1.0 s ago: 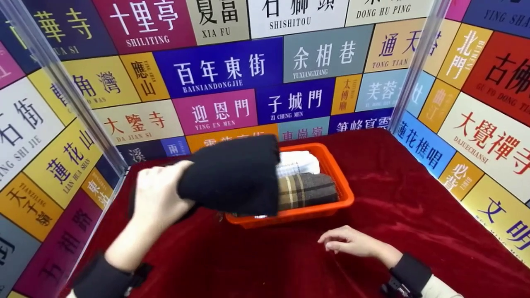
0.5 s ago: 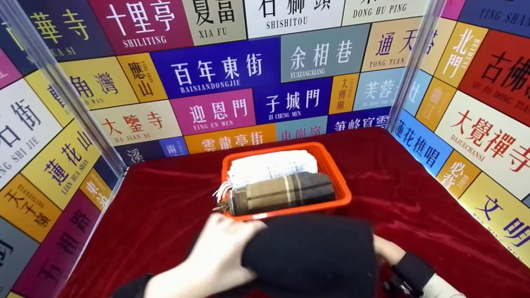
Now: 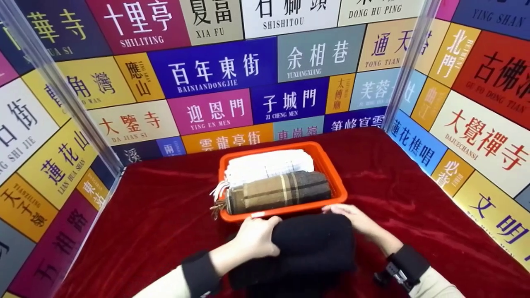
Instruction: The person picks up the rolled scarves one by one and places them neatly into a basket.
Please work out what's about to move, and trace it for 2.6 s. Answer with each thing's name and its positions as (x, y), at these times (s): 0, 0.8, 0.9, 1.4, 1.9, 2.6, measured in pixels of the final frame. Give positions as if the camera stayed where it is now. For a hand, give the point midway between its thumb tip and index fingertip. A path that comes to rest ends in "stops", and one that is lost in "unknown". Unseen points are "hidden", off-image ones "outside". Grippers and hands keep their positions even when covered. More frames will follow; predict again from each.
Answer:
rolled black scarf: (300, 250) (293, 251) (293, 251) (290, 252) (290, 250) (287, 238)
left hand: (282, 233) (276, 247) (270, 249) (261, 251) (261, 249) (254, 238)
right hand: (332, 208) (322, 240) (322, 242) (322, 237) (325, 239) (328, 223)

